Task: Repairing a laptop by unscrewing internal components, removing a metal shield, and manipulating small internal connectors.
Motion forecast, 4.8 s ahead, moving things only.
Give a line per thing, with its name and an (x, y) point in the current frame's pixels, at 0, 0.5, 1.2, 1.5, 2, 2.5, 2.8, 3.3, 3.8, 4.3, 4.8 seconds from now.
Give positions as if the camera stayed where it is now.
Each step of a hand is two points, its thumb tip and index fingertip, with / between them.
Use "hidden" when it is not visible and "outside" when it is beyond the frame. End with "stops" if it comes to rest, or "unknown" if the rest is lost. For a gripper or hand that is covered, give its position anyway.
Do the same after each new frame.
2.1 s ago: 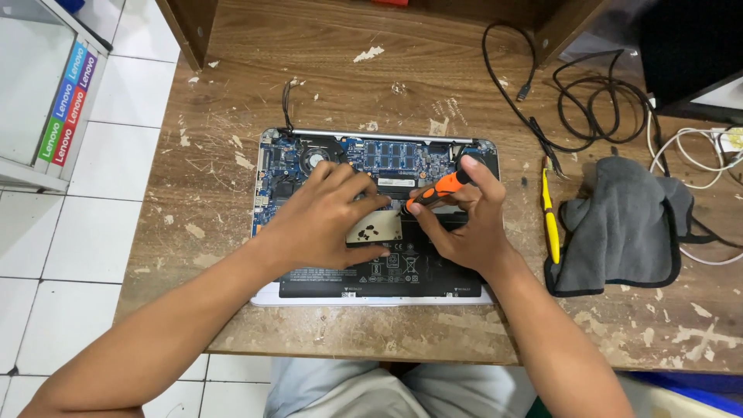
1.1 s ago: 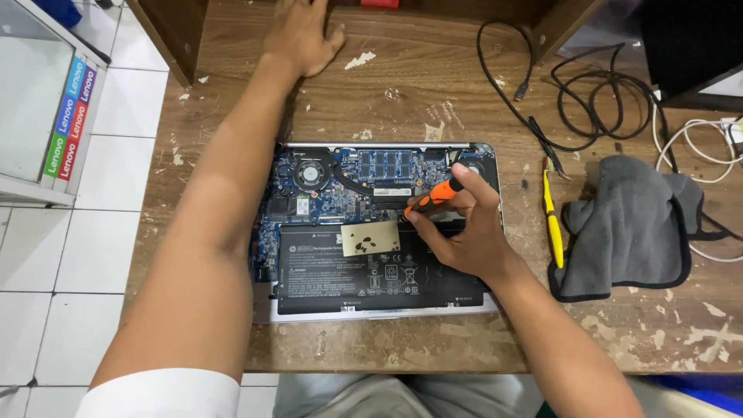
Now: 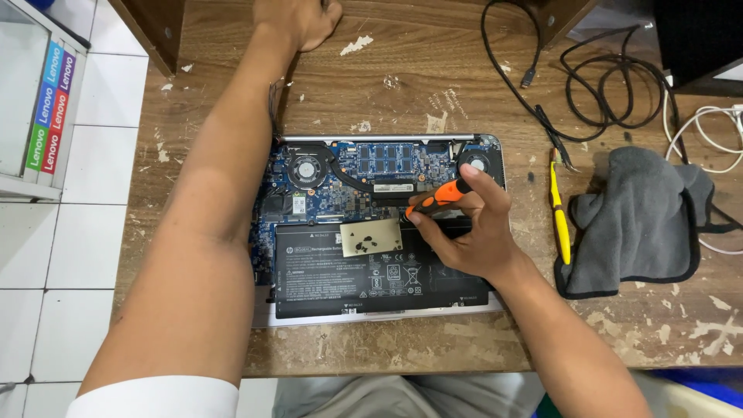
opened silver laptop: (375, 229) (375, 229) (375, 229) (375, 229) (375, 229) (375, 229) (375, 229) (375, 229) (376, 222) (373, 201) (366, 193)
orange and black screwdriver: (443, 194) (443, 195) (437, 195) (438, 196) (451, 186) (482, 166) (505, 163) (530, 151) (494, 148) (505, 159) (487, 207)
small metal plate with screws: (371, 237) (371, 237) (371, 237) (369, 237) (374, 242) (375, 242) (375, 240) (382, 240) (391, 239) (368, 215) (379, 195)
left hand: outside/(312, 15) (346, 4)/(334, 0) (381, 266)/(384, 207) (376, 255)/(375, 217) (379, 260)/(379, 227) (386, 266)/(386, 221) (388, 269)/(388, 218) (380, 338)/(420, 224) (368, 333)/(421, 225) (318, 288)/(367, 170) (275, 228)/(265, 181)
right hand: (416, 216)/(462, 179) (417, 215)/(464, 173) (413, 214)/(459, 159) (413, 216)/(459, 161) (426, 205)/(479, 149) (457, 189)/(502, 118) (487, 186)/(503, 114) (529, 172)/(513, 118) (492, 155)/(481, 135) (492, 168)/(516, 179) (484, 220)/(503, 224)

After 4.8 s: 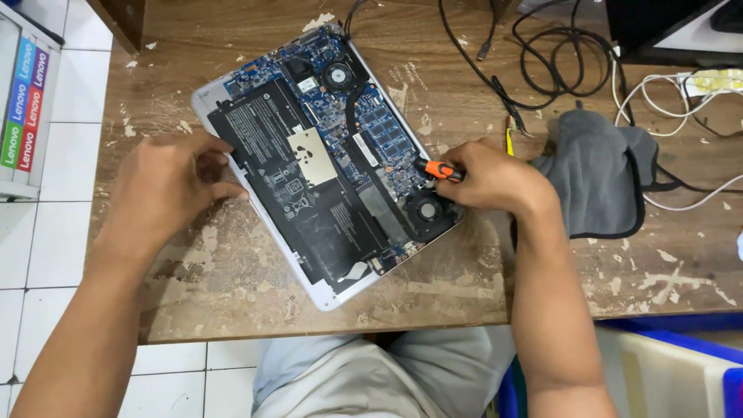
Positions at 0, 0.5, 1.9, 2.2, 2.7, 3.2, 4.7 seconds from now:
opened silver laptop: (330, 163) (314, 160) (306, 165) (305, 165) (302, 158) (298, 149) (298, 149)
orange and black screwdriver: (447, 173) (419, 222) (392, 186) (471, 138) (456, 163) (470, 150) (470, 150)
left hand: (243, 198)/(230, 153) (222, 145)/(232, 108) (340, 179)/(346, 62) (333, 183)/(352, 67) (319, 182)/(360, 76) (384, 190)/(400, 158) (396, 206)/(400, 204)
right hand: (444, 187)/(462, 189) (401, 235)/(422, 241) (381, 203)/(369, 157) (460, 130)/(470, 83) (442, 167)/(452, 152) (446, 191)/(437, 180) (425, 208)/(423, 206)

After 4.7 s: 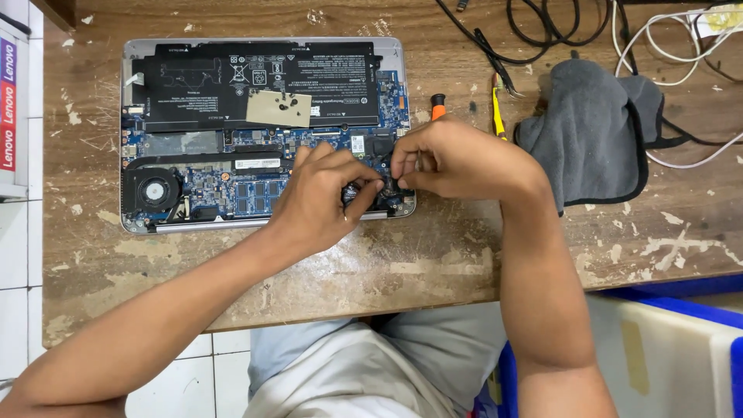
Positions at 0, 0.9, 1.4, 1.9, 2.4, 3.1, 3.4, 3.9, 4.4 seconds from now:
left hand: (375, 186)/(379, 184) (368, 192)/(372, 194) (367, 198)/(366, 204) (375, 204)/(376, 199) (370, 197)/(376, 194) (370, 192)/(373, 157) (374, 193)/(379, 159) (369, 191)/(372, 182) (366, 190)/(370, 181)
right hand: (406, 185)/(404, 183) (405, 206)/(393, 188) (409, 203)/(375, 155) (401, 193)/(379, 163) (397, 194)/(389, 170) (396, 192)/(389, 169) (396, 190)/(393, 172) (396, 188)/(392, 176) (402, 187)/(398, 185)

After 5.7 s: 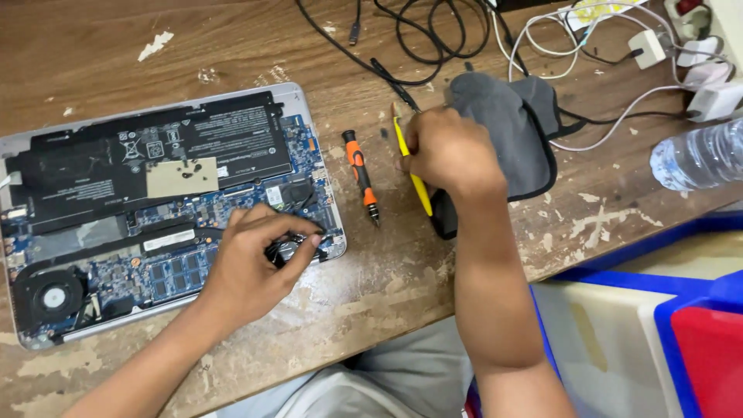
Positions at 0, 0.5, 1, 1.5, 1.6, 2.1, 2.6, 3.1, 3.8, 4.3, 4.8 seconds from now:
orange and black screwdriver: (361, 175) (361, 175) (361, 175) (361, 175) (361, 175) (361, 175) (361, 175) (361, 175) (361, 175) (342, 194) (330, 196)
yellow toothbrush: (411, 163) (350, 160) (343, 189) (346, 189) (349, 189) (350, 176) (355, 183) (354, 188) (357, 187) (348, 195) (348, 188)
left hand: (315, 242)/(317, 240) (293, 224)/(292, 223) (300, 222)/(303, 218) (312, 220)/(313, 217) (307, 220)/(310, 216) (305, 220)/(308, 216) (307, 219)/(311, 218) (307, 219)/(308, 216) (312, 224)/(309, 225) stops
right hand: (406, 166)/(414, 153) (368, 170)/(363, 169) (333, 208)/(344, 203) (333, 208)/(351, 197) (332, 209)/(348, 198) (332, 190)/(353, 182) (337, 193)/(363, 187) (332, 202)/(355, 195) (350, 189)/(363, 199) (337, 197)/(362, 206) (339, 189)/(360, 200)

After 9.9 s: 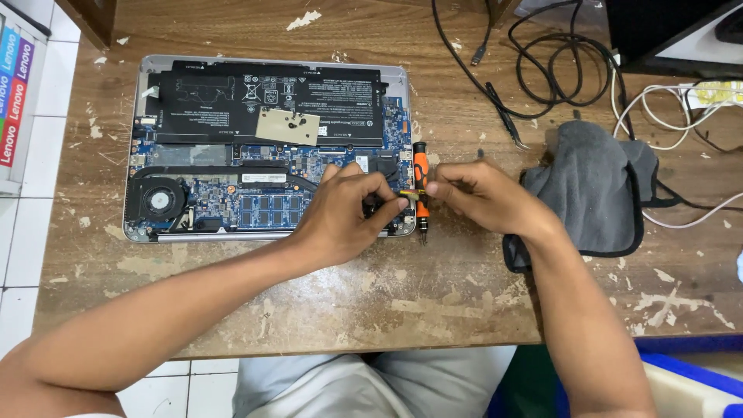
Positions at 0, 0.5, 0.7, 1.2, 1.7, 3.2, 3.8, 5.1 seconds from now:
right hand: (429, 186)/(443, 207) (436, 180)/(449, 203) (429, 188)/(445, 210) (429, 185)/(442, 203) (431, 187)/(448, 206) (427, 205)/(446, 210) (429, 203)/(454, 210) (517, 190)/(533, 188)

